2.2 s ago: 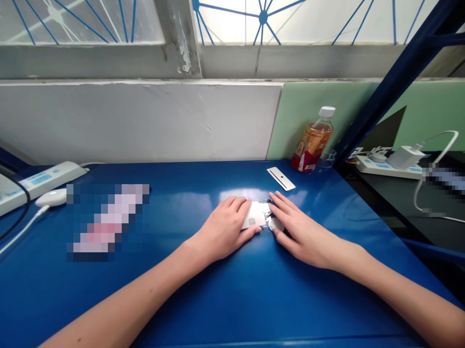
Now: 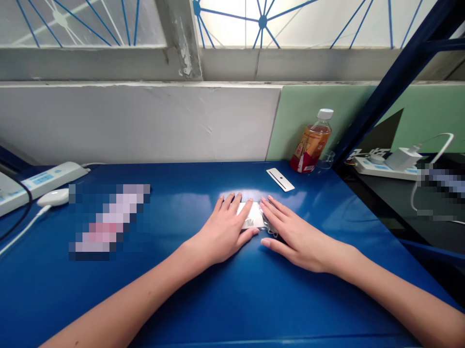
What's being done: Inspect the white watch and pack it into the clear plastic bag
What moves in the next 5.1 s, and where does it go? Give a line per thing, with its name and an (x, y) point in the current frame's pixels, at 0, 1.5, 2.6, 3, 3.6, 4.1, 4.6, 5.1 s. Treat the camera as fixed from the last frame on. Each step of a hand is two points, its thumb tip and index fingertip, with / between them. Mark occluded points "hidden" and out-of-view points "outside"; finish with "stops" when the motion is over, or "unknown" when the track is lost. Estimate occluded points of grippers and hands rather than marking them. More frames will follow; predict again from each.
white wristwatch: hidden hidden (277, 212) (271, 217) (260, 214) stops
clear plastic bag with white insert: (255, 217) (258, 218) (275, 221) (273, 228) (261, 224) stops
left hand: (259, 230)/(254, 202) (261, 233)/(252, 205) (254, 216)/(260, 192) (268, 259)/(263, 201) (262, 254)/(256, 200) (262, 252)/(256, 201) stops
right hand: (262, 244)/(257, 207) (278, 210)/(262, 205) (283, 194)/(282, 201) (276, 199)/(273, 205) (271, 247)/(263, 199) (270, 249)/(264, 197) (272, 248)/(262, 196) (274, 246)/(263, 197)

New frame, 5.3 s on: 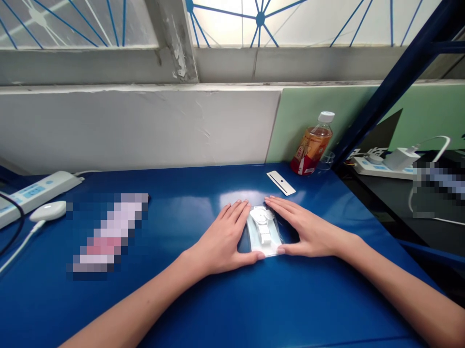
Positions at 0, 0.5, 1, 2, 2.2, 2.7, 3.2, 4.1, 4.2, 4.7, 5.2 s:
clear plastic bag with white insert: (263, 232) (262, 232) (260, 233) (253, 226) (252, 224) (252, 225) (253, 225) (253, 225) (254, 225) (258, 221) (258, 227)
left hand: (265, 259)/(256, 207) (262, 258)/(254, 206) (260, 258)/(252, 208) (237, 231)/(242, 207) (247, 241)/(242, 209) (244, 248)/(237, 207) (244, 251)/(237, 207) (245, 250)/(237, 207) (246, 250)/(241, 208) (245, 228)/(253, 214) (247, 229)/(251, 215)
right hand: (278, 254)/(266, 202) (277, 256)/(265, 204) (277, 256)/(263, 203) (275, 225)/(271, 219) (277, 225)/(270, 214) (275, 239)/(264, 204) (274, 240)/(264, 201) (275, 241)/(264, 206) (275, 239)/(265, 205) (279, 230)/(263, 222) (277, 218)/(272, 208)

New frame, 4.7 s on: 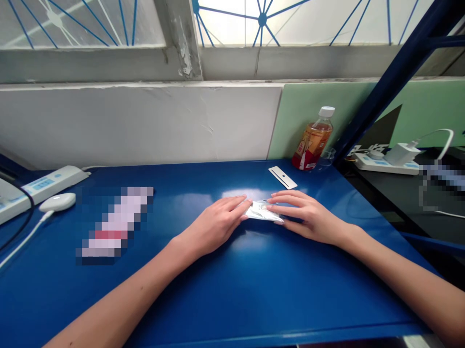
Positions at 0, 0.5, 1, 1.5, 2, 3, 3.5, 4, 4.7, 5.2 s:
white wristwatch: (263, 209) hidden hidden hidden hidden hidden hidden hidden hidden (275, 213)
left hand: (248, 217)/(255, 205) (250, 216)/(254, 204) (253, 234)/(254, 206) (252, 234)/(246, 202) (251, 237)/(244, 200) (252, 233)/(246, 201) (252, 235)/(246, 203) (243, 228)/(241, 198) (253, 232)/(250, 204) (252, 230)/(249, 203)
right hand: (281, 220)/(265, 211) (279, 207)/(274, 198) (277, 218)/(266, 200) (274, 233)/(267, 198) (276, 237)/(267, 196) (272, 217)/(264, 199) (278, 213)/(262, 202) (281, 212)/(270, 210) (271, 223)/(264, 215) (278, 223)/(269, 208)

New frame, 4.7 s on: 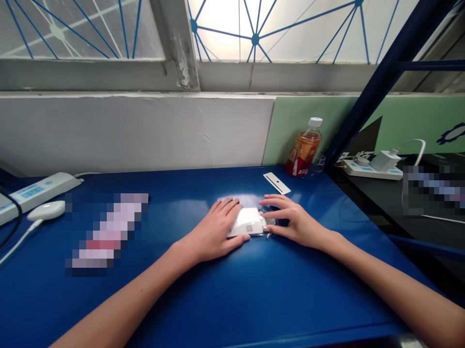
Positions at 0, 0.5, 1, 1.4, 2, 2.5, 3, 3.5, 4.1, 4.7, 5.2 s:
white wristwatch: hidden (270, 218) (266, 213) (271, 216) (283, 198) (290, 196) (254, 187) (255, 204) stops
clear plastic bag with white insert: (248, 221) (247, 220) (245, 218) (247, 219) (249, 219) (250, 222) (237, 216) stops
left hand: (249, 237)/(245, 209) (247, 236)/(244, 209) (245, 232)/(242, 211) (246, 233)/(242, 210) (247, 235)/(245, 210) (251, 241)/(245, 203) (262, 197)/(269, 215) (260, 211)/(279, 225) (262, 211)/(279, 229) stops
right hand: (266, 229)/(259, 220) (273, 228)/(264, 213) (259, 222)/(254, 217) (265, 223)/(259, 216) (275, 200)/(279, 196) (290, 173)/(280, 189) (256, 162)/(238, 161) (251, 179)/(232, 184) (255, 174)/(231, 185) stops

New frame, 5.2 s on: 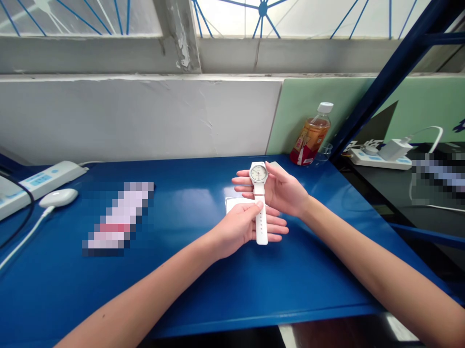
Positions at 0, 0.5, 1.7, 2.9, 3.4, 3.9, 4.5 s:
left hand: (265, 201)/(281, 216) (269, 203)/(284, 217) (267, 207)/(285, 222) (268, 206)/(281, 217) (270, 210)/(286, 216) stops
right hand: (262, 163)/(239, 174) (262, 166)/(239, 173) (283, 150)/(243, 175) (259, 174)/(244, 170) (259, 174)/(242, 173) (276, 153)/(242, 175) (278, 153)/(243, 176)

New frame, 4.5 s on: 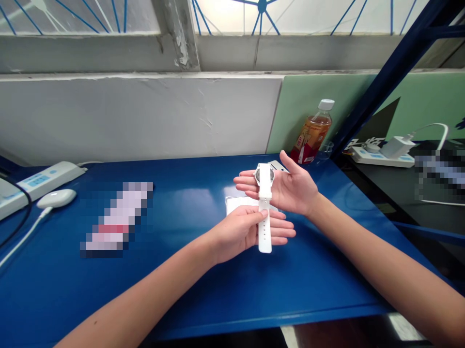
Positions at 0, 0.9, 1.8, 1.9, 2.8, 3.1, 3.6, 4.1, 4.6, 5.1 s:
white wristwatch: (264, 194) (265, 193) (265, 191) (265, 191) (266, 186) (270, 191) (268, 193) (260, 190) (278, 191) (275, 193)
clear plastic bag with white insert: (242, 204) (242, 204) (242, 204) (242, 204) (242, 204) (242, 204) (242, 204) (242, 204) (257, 210) (257, 201)
left hand: (272, 211)/(289, 219) (273, 208)/(289, 219) (268, 208)/(288, 219) (268, 208)/(287, 217) (274, 205)/(277, 203) (275, 207)/(284, 213) (271, 207)/(285, 218) (265, 195)/(268, 213) (265, 222)/(262, 197) (260, 214)/(259, 194)
right hand: (279, 151)/(243, 175) (280, 149)/(244, 174) (271, 158)/(244, 170) (267, 162)/(246, 167) (271, 157)/(248, 169) (286, 146)/(250, 164) (294, 139)/(250, 166) (261, 182)/(253, 179) (283, 179)/(277, 181) (283, 182)/(279, 191)

